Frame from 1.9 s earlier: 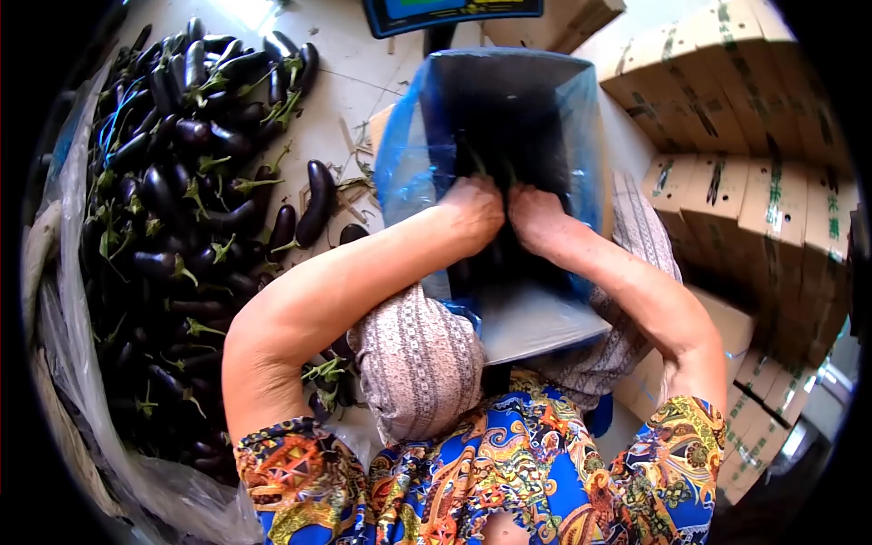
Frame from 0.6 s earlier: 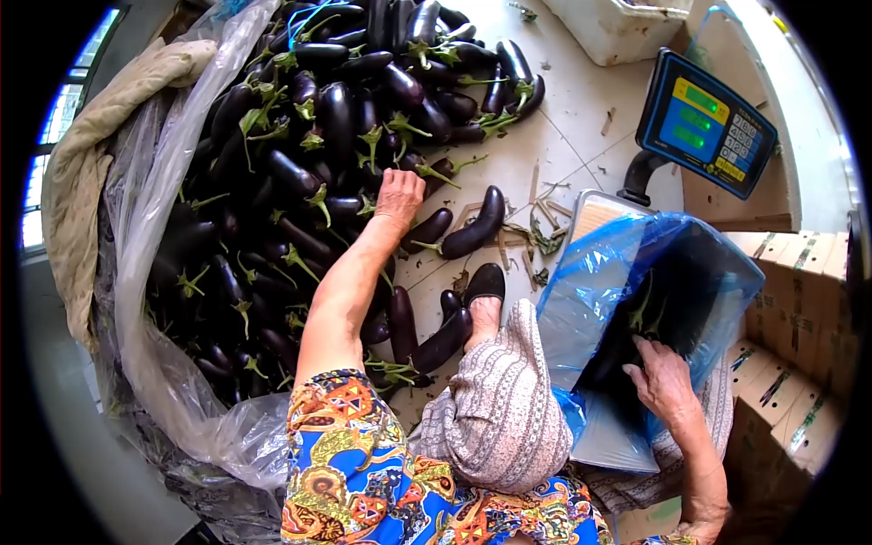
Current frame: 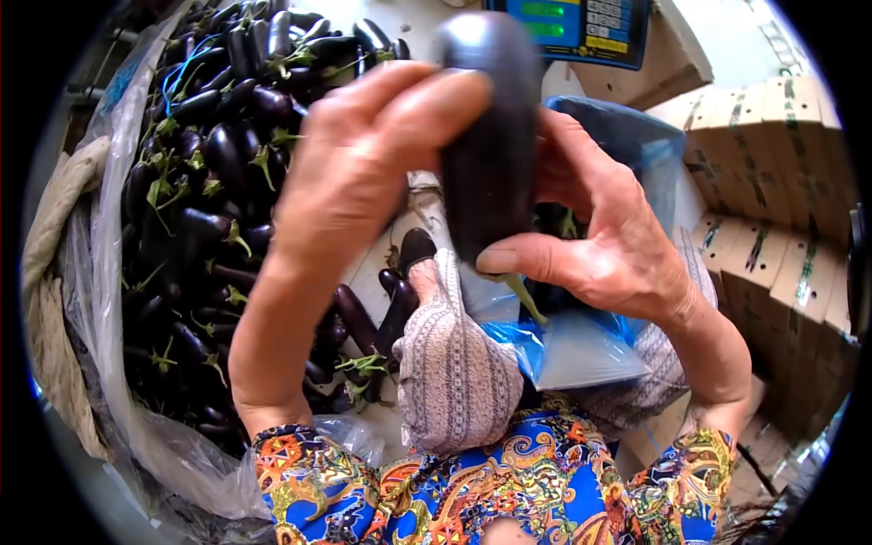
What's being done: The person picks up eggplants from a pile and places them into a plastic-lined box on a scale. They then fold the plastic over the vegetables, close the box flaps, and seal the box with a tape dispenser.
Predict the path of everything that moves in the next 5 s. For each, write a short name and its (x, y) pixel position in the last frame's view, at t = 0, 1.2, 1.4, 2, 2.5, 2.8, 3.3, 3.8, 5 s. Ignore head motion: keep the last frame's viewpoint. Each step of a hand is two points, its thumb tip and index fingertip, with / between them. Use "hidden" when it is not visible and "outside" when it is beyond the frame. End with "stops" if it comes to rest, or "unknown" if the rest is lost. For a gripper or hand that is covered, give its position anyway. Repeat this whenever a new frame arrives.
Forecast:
plump dark purple eggplant: (488, 139) (542, 191) (546, 189) (546, 189) (546, 189) (546, 189) (546, 189) (546, 189) hidden
glossy purple eggplant with long stem: (345, 218) (345, 218) (356, 227) (405, 164) (486, 158) (512, 166) (409, 215) (403, 238) (398, 241)
curved fat purple eggplant: hidden hidden hidden (583, 190) (593, 212) (636, 235) (597, 212) (574, 190) (565, 183)
left hand: (471, 84)/(458, 89) (337, 247)/(332, 218) (347, 250)/(338, 226) (412, 220)/(403, 159) (478, 202)/(490, 139) (513, 194)/(513, 145) (401, 225)/(409, 202) (399, 249)/(400, 227) (393, 253)/(399, 231)
right hand: (494, 261)/(499, 115) (546, 207)/(550, 188) (571, 220)/(569, 206) (580, 199)/(580, 189) (636, 236)/(613, 233) (689, 297)/(650, 279) (625, 228)/(635, 251) (593, 219)/(595, 195) (591, 221)/(589, 221)

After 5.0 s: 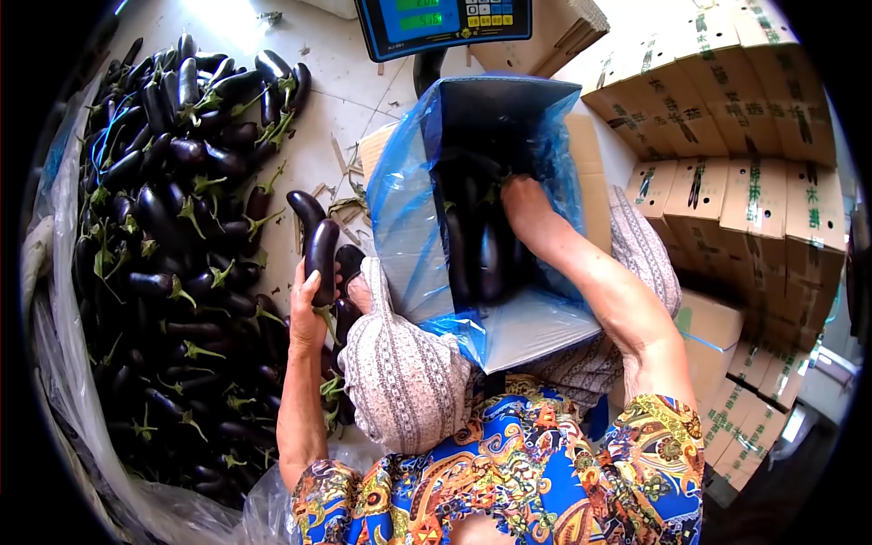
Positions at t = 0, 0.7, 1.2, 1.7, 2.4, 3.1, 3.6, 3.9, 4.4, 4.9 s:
glossy purple eggplant with long stem: (322, 260) (457, 175) (433, 183) (427, 195) (462, 183) (489, 203) (454, 201) (446, 194) stops
straight dark eggplant with thin stem: (489, 262) (497, 271) (520, 286) (484, 251) (496, 250) hidden hidden hidden hidden hidden
thick purple eggplant with long stem: hidden hidden hidden hidden hidden hidden (203, 248) (231, 233) (235, 250) (454, 155)
left hand: (317, 273)/(322, 251) (459, 226)/(439, 150) (432, 211)/(408, 163) (424, 221)/(406, 176) (455, 200)/(446, 166) (508, 232)/(465, 167) (321, 250)/(324, 230) (251, 220)/(238, 248) (261, 262)/(269, 251) (424, 263)/(405, 157)
right hand: (512, 197)/(509, 197) (482, 256)/(515, 220) (507, 269)/(516, 233) (475, 255)/(499, 200) (559, 195)/(573, 167) (572, 202)/(584, 173) (438, 200)/(447, 159) (445, 206)/(457, 166) (465, 204)/(455, 180) (483, 199)/(480, 140)

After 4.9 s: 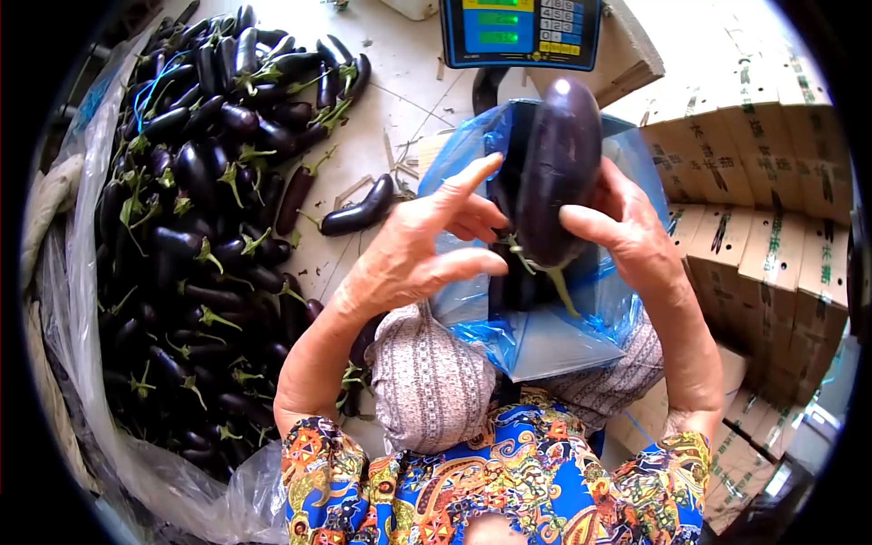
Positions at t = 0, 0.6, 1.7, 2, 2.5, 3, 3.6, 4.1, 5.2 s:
thick purple eggplant with long stem: (560, 170) (525, 196) (531, 201) stops
slightly bent purple eggplant: hidden hidden (513, 157) (591, 213) (576, 199) (568, 194) stops
left hand: (497, 260)/(491, 162) (307, 238)/(303, 221) (464, 291)/(472, 260) (434, 238)/(441, 218) (413, 251)/(419, 239) (398, 267)/(402, 254) (386, 278)/(387, 272) (387, 278)/(387, 274) (292, 363)/(289, 357)
right hand: (563, 212)/(557, 160) (525, 214)/(546, 179) (536, 179)/(509, 151) (594, 219)/(599, 210) (566, 221)/(577, 177) (567, 238)/(583, 191) (643, 186)/(651, 166) (622, 204)/(631, 194) (554, 258)/(552, 249)

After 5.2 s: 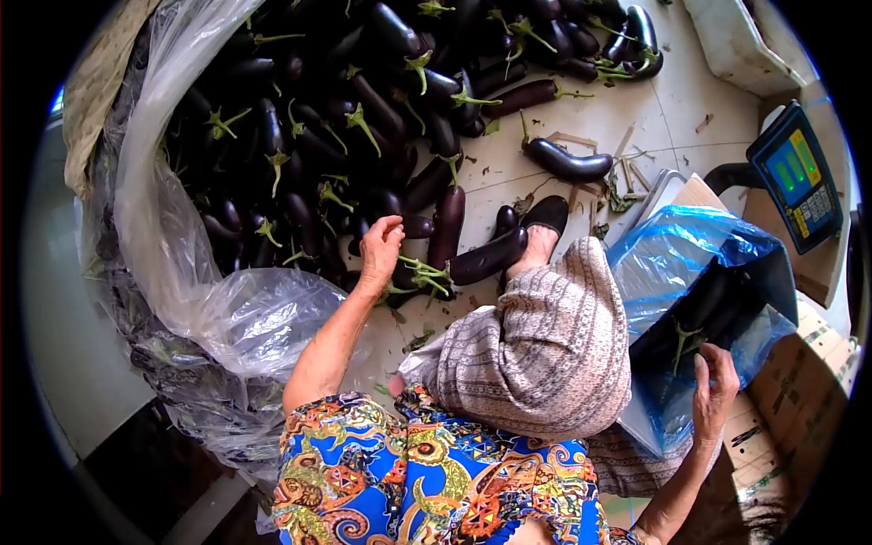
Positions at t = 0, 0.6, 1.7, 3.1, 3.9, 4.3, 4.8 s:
long dark purple eggplant: (488, 258) (452, 205) (480, 208) stops
slender dark purple eggplant: hidden hidden (572, 203) (660, 334) stops
purple eggplant with short stem: hidden hidden hidden hidden (523, 81) (532, 107) (549, 163)
left hand: (400, 227)/(400, 218) (460, 243)/(434, 210) (542, 282)/(560, 235) (484, 187)/(483, 179) (515, 94)/(509, 75) (530, 119)/(522, 92) (545, 148)/(551, 146)
right hand: (703, 357)/(706, 350) (682, 359)/(684, 352) (679, 345)/(693, 258) (663, 332)/(703, 301) (662, 341)/(708, 305) stops

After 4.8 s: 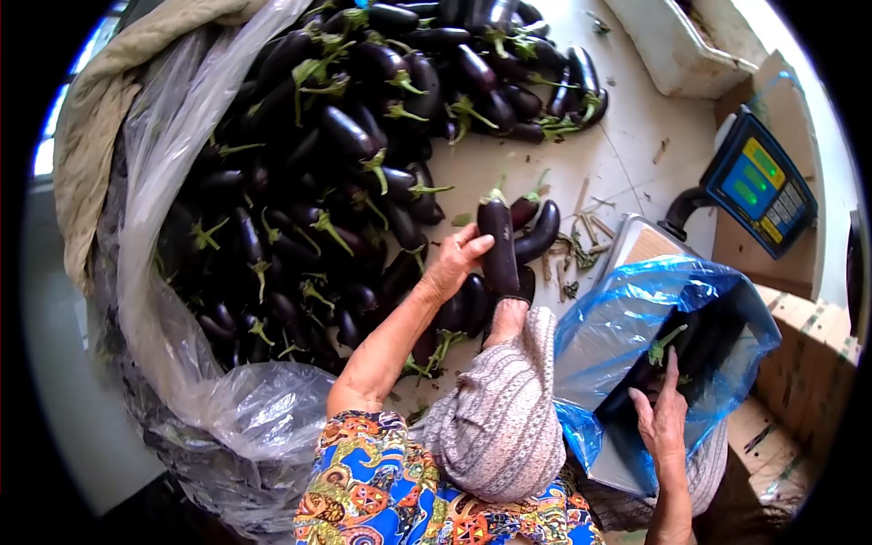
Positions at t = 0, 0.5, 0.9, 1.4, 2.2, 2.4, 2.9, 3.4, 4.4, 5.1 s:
purple eggplant with short stem: (497, 247) (474, 267) stops
shiny dark eggplant with green stem: (349, 134) (349, 134) (351, 132) (473, 209) (492, 170) stops
stout dark eggplant: hidden hidden hidden hidden (311, 110) (370, 157) (369, 171) (402, 221) stops
green eggplant leaf: (309, 72) (309, 72) (309, 72) (309, 72) (309, 72) (309, 72) (309, 72) (314, 87) hidden outside
left hand: (489, 236)/(498, 229) (439, 251)/(432, 242) (390, 175)/(401, 189) (436, 239)/(433, 256) (315, 137)/(291, 121) (382, 184)/(355, 177) (339, 167)/(322, 149) (345, 100)/(330, 102) (610, 112)/(611, 103) (216, 171)/(226, 191)
right hand: (637, 391)/(675, 347) (638, 395)/(670, 352) (642, 400)/(667, 360) (640, 397)/(667, 356) (640, 399)/(669, 357) (640, 398)/(668, 356) (640, 400)/(667, 357) (637, 400)/(667, 356) (633, 402)/(665, 359) (645, 410)/(663, 372)

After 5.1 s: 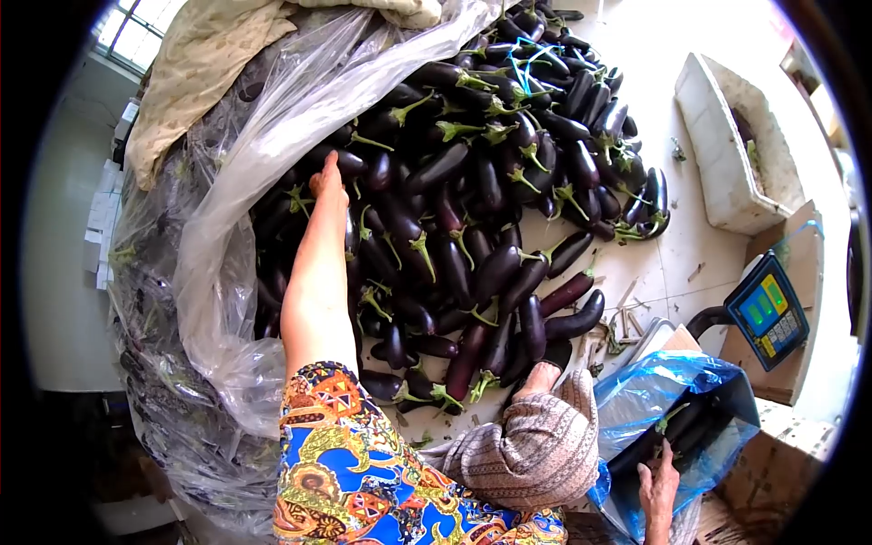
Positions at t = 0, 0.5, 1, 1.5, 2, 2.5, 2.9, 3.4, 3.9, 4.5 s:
long purple eggplant with long stem: hidden (379, 261) (389, 261) (420, 240) (529, 285) (731, 496) (684, 497) (675, 493) (660, 478) (658, 473)
left hand: (334, 149)/(328, 172) (352, 172)/(352, 176) (396, 261)/(398, 257) (436, 255)/(436, 257) (428, 171)/(437, 187) (806, 362)/(803, 375) (674, 448)/(680, 440) (637, 463)/(646, 468) (663, 432)/(677, 432) (655, 424)/(659, 432)
right hand: (645, 470)/(666, 440) (639, 470)/(654, 448) (635, 478)/(649, 455) (653, 467)/(661, 452) (652, 458)/(659, 443) (696, 477)/(730, 417) (680, 479)/(710, 472) (672, 472)/(699, 468) (654, 471)/(674, 464) (650, 469)/(673, 457)

